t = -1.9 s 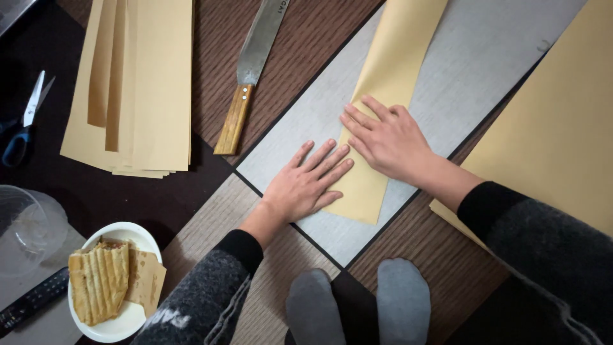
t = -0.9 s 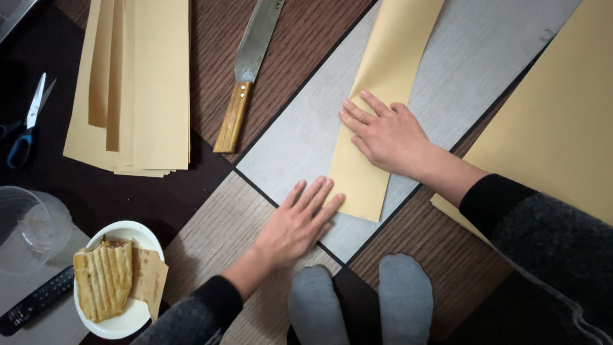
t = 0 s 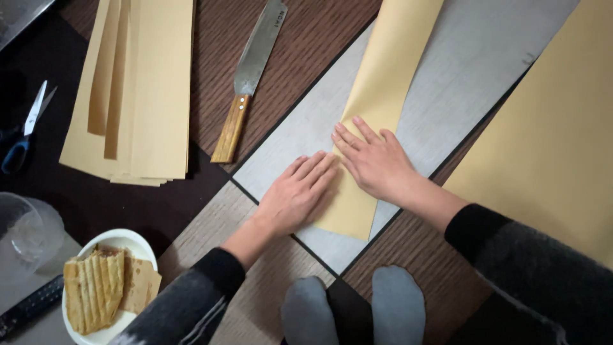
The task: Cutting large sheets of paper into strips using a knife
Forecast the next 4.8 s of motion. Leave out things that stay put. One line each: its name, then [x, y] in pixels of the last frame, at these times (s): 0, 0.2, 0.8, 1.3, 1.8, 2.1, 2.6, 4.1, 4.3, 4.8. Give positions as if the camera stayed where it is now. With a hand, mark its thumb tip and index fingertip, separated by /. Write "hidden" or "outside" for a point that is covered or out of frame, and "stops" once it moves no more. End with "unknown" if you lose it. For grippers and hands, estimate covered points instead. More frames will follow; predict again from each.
long folded yellow paper strip: [381, 92] [379, 93] [375, 94] [378, 91] [372, 89] [370, 90] [368, 90] [369, 79] stops
left hand: [329, 191]/[339, 163] [330, 193]/[340, 159] [328, 194]/[337, 159] [325, 202]/[334, 167] [322, 200]/[331, 167] [320, 199]/[331, 167] [319, 199]/[329, 167] [342, 103]/[348, 68] [342, 101]/[346, 69] [342, 106]/[349, 73]
right hand: [344, 159]/[333, 134] [345, 157]/[332, 135] [354, 110]/[343, 87] [339, 178]/[329, 150] [349, 129]/[335, 108] [352, 107]/[341, 87] [355, 100]/[342, 80] [362, 43]/[353, 25] [367, 27]/[360, 7] [343, 70]/[348, 46]

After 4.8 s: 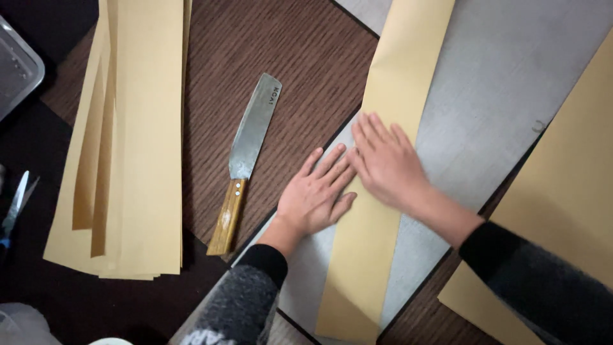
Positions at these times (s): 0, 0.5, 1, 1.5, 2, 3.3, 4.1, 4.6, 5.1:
long folded yellow paper strip: [381, 163] [384, 165] [383, 148] [383, 142] [385, 145] [388, 124] [391, 124] [390, 137] [380, 137]
left hand: [354, 196]/[359, 160] [355, 199]/[362, 160] [354, 188]/[356, 152] [355, 181]/[358, 146] [356, 184]/[359, 149] [356, 180]/[359, 145] [355, 186]/[359, 150] [355, 203]/[354, 171] [355, 330]/[347, 287]
right hand: [352, 155]/[355, 125] [364, 123]/[364, 90] [369, 65]/[372, 40] [356, 62]/[375, 32] [353, 79]/[373, 49] outside [355, 51]/[376, 17] [330, 155]/[340, 118] [323, 151]/[332, 109]

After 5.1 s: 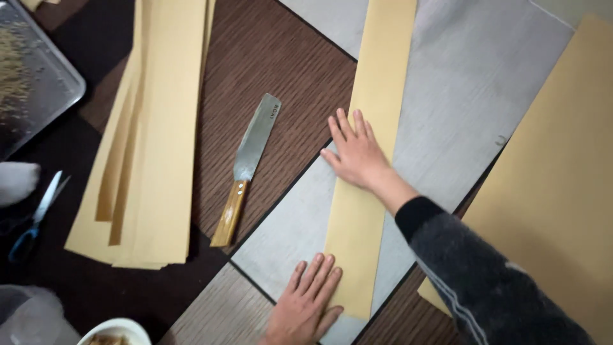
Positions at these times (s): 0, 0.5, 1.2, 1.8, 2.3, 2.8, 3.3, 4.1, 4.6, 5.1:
knife with wooden handle: [246, 168] [246, 168] [246, 168] [246, 168] [251, 171] [296, 289] [298, 295] [290, 287] [288, 290] [285, 291]
long folded yellow paper strip: [370, 138] [364, 111] [359, 111] [362, 106] [363, 115] [358, 119] [353, 123] [363, 126] stops
left hand: [342, 310]/[337, 268] [321, 250]/[320, 216] [336, 256]/[315, 211] [327, 244]/[311, 207] [254, 222]/[237, 197] [274, 330]/[261, 309] [284, 333]/[269, 315] [283, 327]/[267, 311] [281, 331]/[264, 313] [278, 332]/[260, 315]
right hand: [323, 151]/[332, 118] [343, 195]/[341, 162] [354, 225]/[344, 187] [355, 219]/[348, 187] [362, 210]/[353, 189] [360, 213]/[351, 186] [364, 210]/[351, 185] [345, 211]/[349, 178] stops

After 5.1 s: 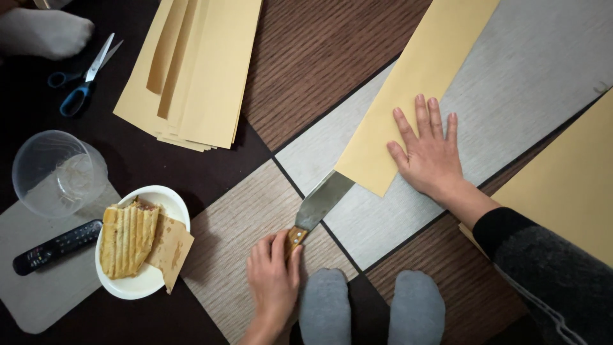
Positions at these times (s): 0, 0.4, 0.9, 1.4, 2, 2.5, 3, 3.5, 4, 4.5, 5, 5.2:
knife with wooden handle: [310, 213] [312, 210] [311, 210] [310, 209] [310, 208] [311, 204] [309, 210] [315, 198] [314, 203] [319, 192] [324, 183] [327, 175]
long folded yellow paper strip: [433, 52] [433, 53] [432, 53] [432, 54] [432, 55] [430, 57] [434, 57] [433, 59] [431, 66] stops
left hand: [300, 248]/[284, 230] [302, 244]/[287, 226] [303, 242]/[287, 224] [301, 242]/[286, 224] [299, 239]/[285, 222] [300, 236]/[287, 218] [298, 244]/[283, 225] [304, 227]/[289, 209] [304, 235]/[289, 216] [309, 223]/[295, 204] [312, 212]/[298, 194] [314, 205]/[302, 186]
right hand: [390, 144]/[401, 109] [391, 145]/[401, 111] [390, 145]/[400, 112] [390, 146]/[401, 112] [389, 147]/[399, 114] [388, 149]/[399, 115] [389, 152]/[399, 119] [388, 153]/[399, 119] [389, 160]/[398, 126] [388, 162]/[403, 125] stops

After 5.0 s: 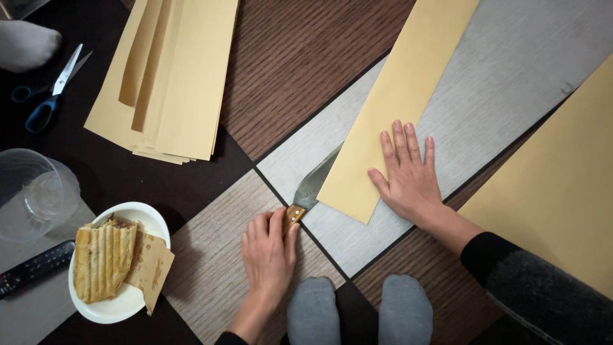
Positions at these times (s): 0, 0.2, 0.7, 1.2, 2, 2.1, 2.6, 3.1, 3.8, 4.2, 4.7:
knife with wooden handle: [307, 195] [310, 187] [314, 179] [314, 179] [307, 185] [306, 184] [302, 189] [307, 176] [315, 159] [316, 180] [316, 178]
long folded yellow paper strip: [409, 75] [410, 74] [410, 74] [411, 77] [405, 85] [404, 84] [404, 84] [404, 84] [403, 85] [410, 93] [409, 101]
left hand: [296, 224]/[282, 206] [297, 218]/[285, 199] [320, 210]/[316, 185] [357, 213]/[362, 193] [308, 213]/[284, 189] [299, 213]/[282, 193] [294, 217]/[281, 199] [300, 204]/[285, 186] [305, 186]/[293, 169] [307, 207]/[296, 189] [304, 207]/[294, 188]
right hand: [372, 170]/[388, 132] [373, 170]/[388, 132] [372, 171]/[387, 133] [382, 120]/[399, 83] [387, 67]/[402, 31] [386, 66]/[402, 30] [386, 65]/[402, 29] [387, 65]/[403, 29] [388, 65]/[402, 32] [385, 84]/[404, 50] [385, 95]/[401, 62]

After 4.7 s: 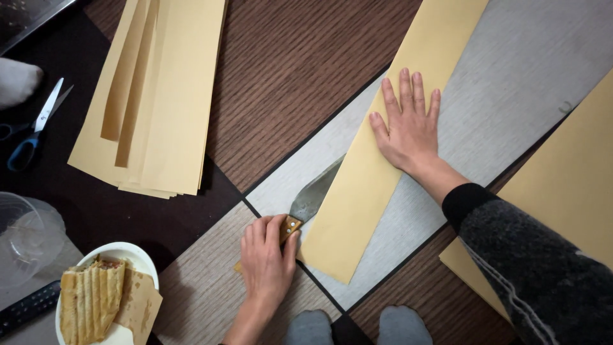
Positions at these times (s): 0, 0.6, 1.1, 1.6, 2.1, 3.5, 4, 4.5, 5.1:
knife with wooden handle: [305, 205] [310, 190] [316, 170] [310, 167] [310, 167] [319, 153] [326, 130] [335, 113] [345, 92]
long folded yellow paper strip: [398, 119] [396, 121] [398, 121] [389, 124] [383, 132] [382, 130] [382, 129] stops
left hand: [294, 234]/[284, 215] [300, 219]/[289, 200] [309, 198]/[297, 180] [338, 207]/[341, 182] [336, 207]/[336, 184] [313, 181]/[297, 162] [317, 156]/[304, 139] [326, 141]/[312, 123] [334, 118]/[321, 103]
right hand: [374, 115]/[389, 79] [373, 115]/[389, 80] [374, 115]/[388, 82] [380, 85]/[393, 62] [386, 66]/[396, 35] [388, 61]/[404, 33] [394, 59]/[407, 32] [394, 60]/[413, 30] [396, 62]/[416, 29]

